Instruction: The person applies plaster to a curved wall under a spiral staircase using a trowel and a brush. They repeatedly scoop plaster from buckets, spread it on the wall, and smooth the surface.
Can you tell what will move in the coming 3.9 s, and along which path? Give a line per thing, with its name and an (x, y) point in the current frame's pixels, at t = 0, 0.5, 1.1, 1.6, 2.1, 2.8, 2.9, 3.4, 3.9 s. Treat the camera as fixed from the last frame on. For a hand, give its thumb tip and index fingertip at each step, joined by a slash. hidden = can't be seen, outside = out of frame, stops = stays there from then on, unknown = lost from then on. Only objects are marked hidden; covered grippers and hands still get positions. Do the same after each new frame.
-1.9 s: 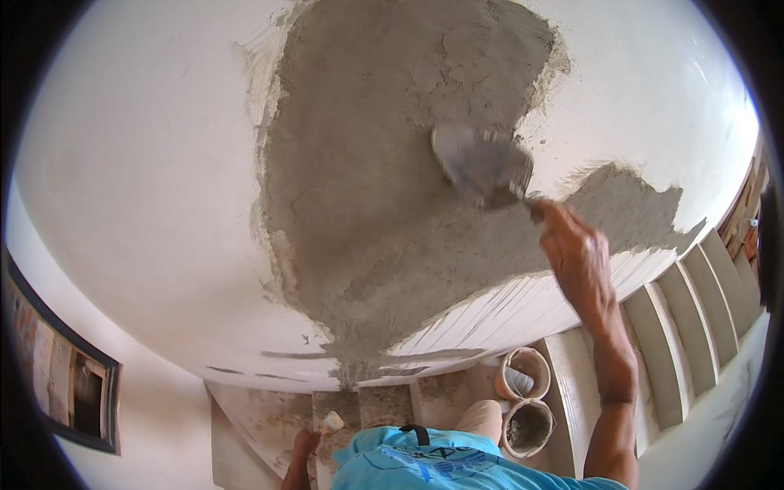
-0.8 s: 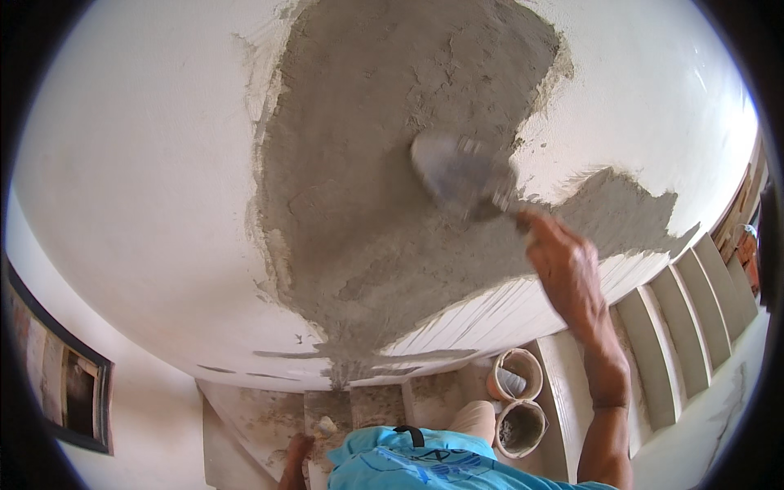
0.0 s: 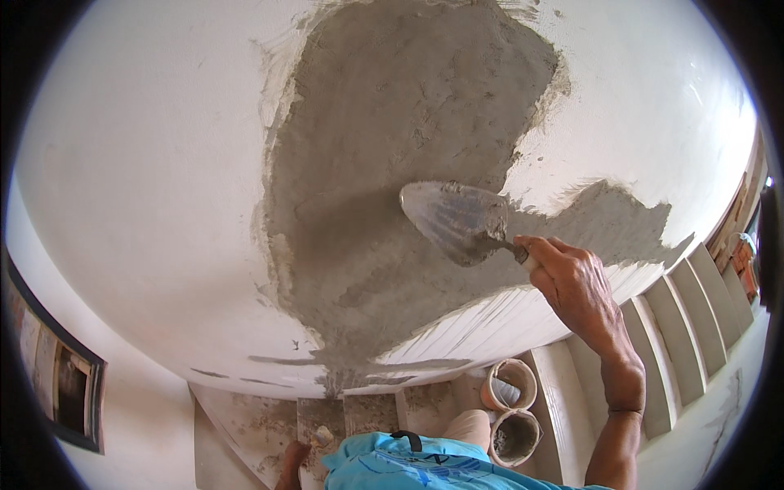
metal trowel: (464, 224) (454, 180) (470, 185) (469, 211) (500, 201) (467, 226) (482, 236) (494, 211) (496, 221)
wooden-handled paintbrush: (321, 436) (321, 435) (333, 429) (320, 433) (313, 433) (313, 436) (309, 436) (310, 434) (322, 413)
left hand: (310, 449)/(304, 450) (311, 445)/(306, 452) (322, 442)/(316, 449) (310, 443)/(306, 451) (303, 447)/(300, 452) (301, 446)/(298, 455) (295, 448)/(291, 455) (300, 448)/(293, 452) (303, 430)/(305, 437)
right hand: (542, 260)/(532, 236) (537, 225)/(529, 214) (549, 236)/(541, 216) (531, 263)/(527, 241) (546, 264)/(544, 236) (513, 289)/(516, 257) (518, 293)/(522, 262) (523, 285)/(529, 255) (520, 295)/(526, 263)

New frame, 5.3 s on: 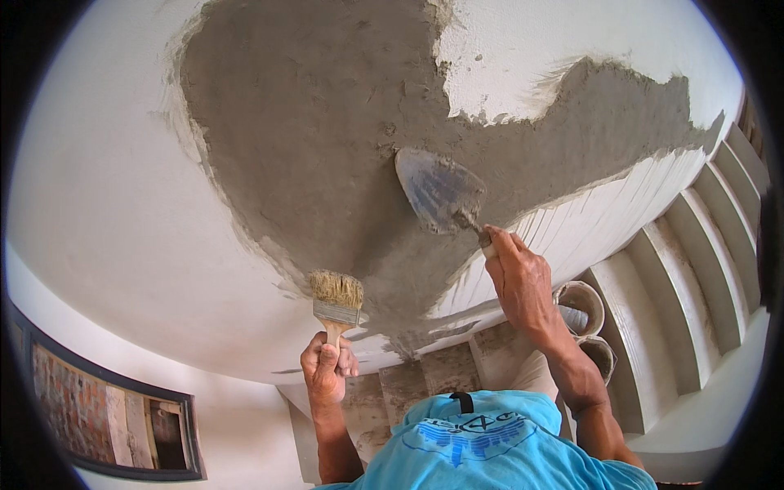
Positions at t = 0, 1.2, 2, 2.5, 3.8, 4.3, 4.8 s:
metal trowel: (445, 196) (476, 247) (598, 378) (581, 375) (580, 374) (592, 337) (503, 289)
wooden-handled paintbrush: (336, 311) (331, 277) (463, 339) (414, 360) (398, 372) (406, 374) (405, 383)
left hand: (324, 347)/(347, 346) (318, 321)/(338, 318) (442, 348)/(432, 357) (394, 365)/(390, 374) (380, 377)/(377, 387) (389, 381)/(384, 390) (392, 396)/(389, 405)
right hand: (496, 254)/(493, 230) (511, 305)/(508, 284) (594, 407)/(593, 411) (589, 391)/(591, 394) (595, 395)/(590, 396) (597, 374)/(594, 365) (545, 325)/(539, 297)

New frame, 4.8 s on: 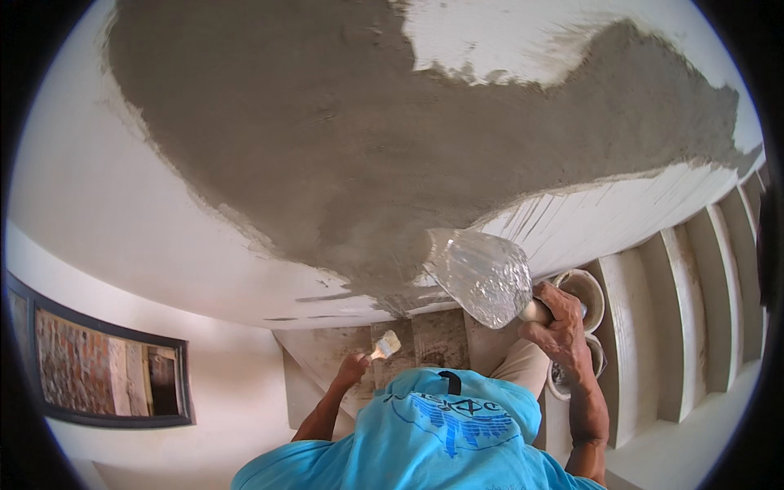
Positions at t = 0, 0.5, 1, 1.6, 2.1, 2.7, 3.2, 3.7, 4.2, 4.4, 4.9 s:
metal trowel: (486, 279) (459, 211) (457, 210) (429, 160) (459, 159) (456, 117) (467, 112) (475, 129) (415, 156) (437, 128) (454, 101)
right hand: (525, 331)/(526, 297) (513, 286)/(507, 250) (503, 281)/(499, 247) (489, 250)/(482, 217) (513, 244)/(506, 221) (516, 216)/(502, 186) (527, 211)/(509, 185) (527, 225)/(511, 200) (476, 237)/(470, 211) (494, 223)/(484, 196) (517, 201)/(503, 172)

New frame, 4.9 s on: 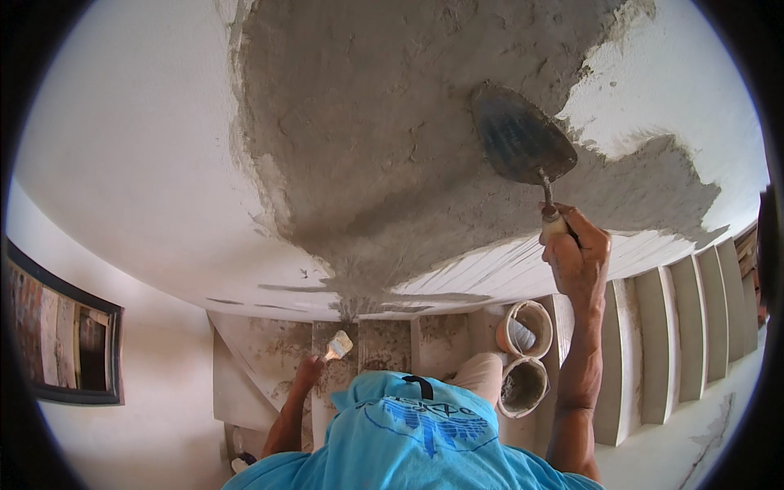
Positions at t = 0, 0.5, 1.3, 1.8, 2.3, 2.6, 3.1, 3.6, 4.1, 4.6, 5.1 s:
metal trowel: (527, 141) (501, 147) (512, 141) (505, 138) (500, 140) (469, 184) (504, 160) (512, 155) (492, 138) (486, 130) (462, 153)
right hand: (557, 236)/(547, 211) (540, 232)/(529, 214) (538, 241)/(541, 208) (528, 241)/(529, 209) (537, 241)/(534, 210) (519, 253)/(518, 229) (541, 242)/(540, 212) (550, 236)/(548, 210) (535, 226)/(538, 200) (535, 219)/(536, 196) (513, 236)/(514, 216)

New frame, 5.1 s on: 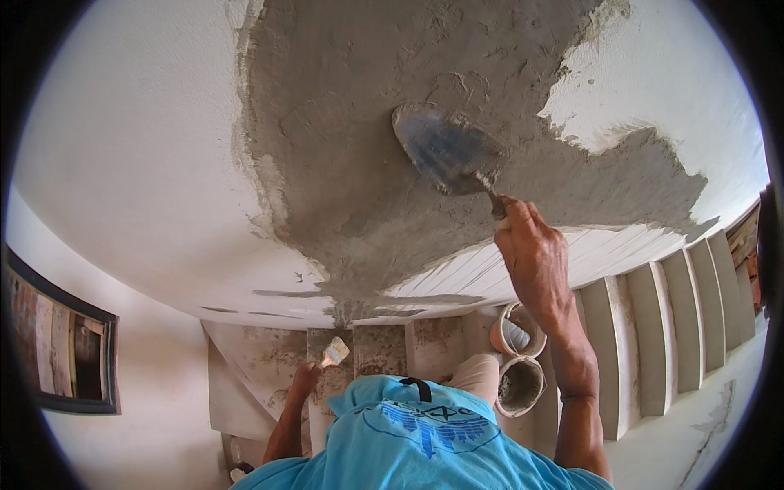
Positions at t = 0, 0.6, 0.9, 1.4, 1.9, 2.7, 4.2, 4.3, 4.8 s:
metal trowel: (453, 153) (497, 158) (508, 178) (459, 186) (453, 196) (510, 123) (518, 105) (514, 99) (501, 106)
right hand: (504, 231)/(504, 211) (538, 229)/(539, 207) (544, 247)/(545, 223) (513, 248)/(514, 231) (515, 248)/(513, 232) (558, 203)/(559, 187) (573, 200)/(569, 184) (571, 190)/(569, 175) (563, 189)/(563, 177)

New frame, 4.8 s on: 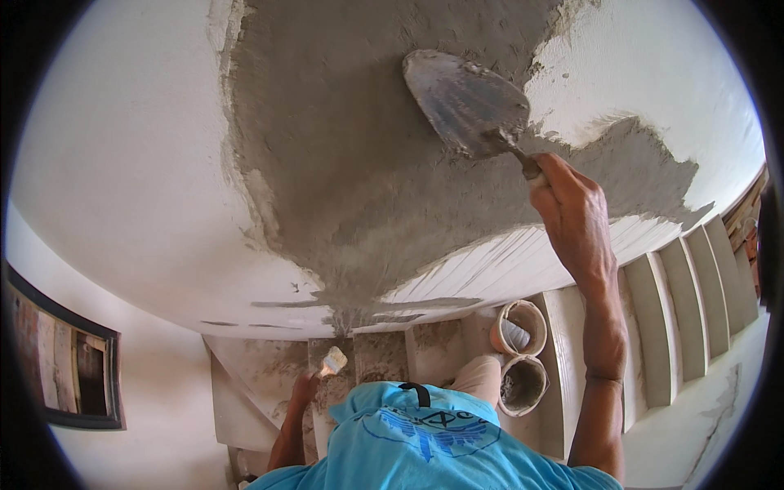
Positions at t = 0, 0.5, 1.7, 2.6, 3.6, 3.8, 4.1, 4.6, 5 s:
metal trowel: (473, 109) (472, 151) (471, 136) (407, 182) (428, 163) (455, 76) (434, 137) (469, 116) (487, 76)
wooden-handled paintbrush: (332, 363) (327, 369) (333, 365) (320, 376) (331, 370) stops
right hand: (540, 186)/(539, 174) (529, 220)/(530, 208) (513, 215)/(516, 207) (494, 234)/(496, 225) (512, 202)/(513, 195) (539, 165)/(538, 158) (520, 191)/(525, 192) (537, 189)/(540, 180) (552, 166)/(550, 161)

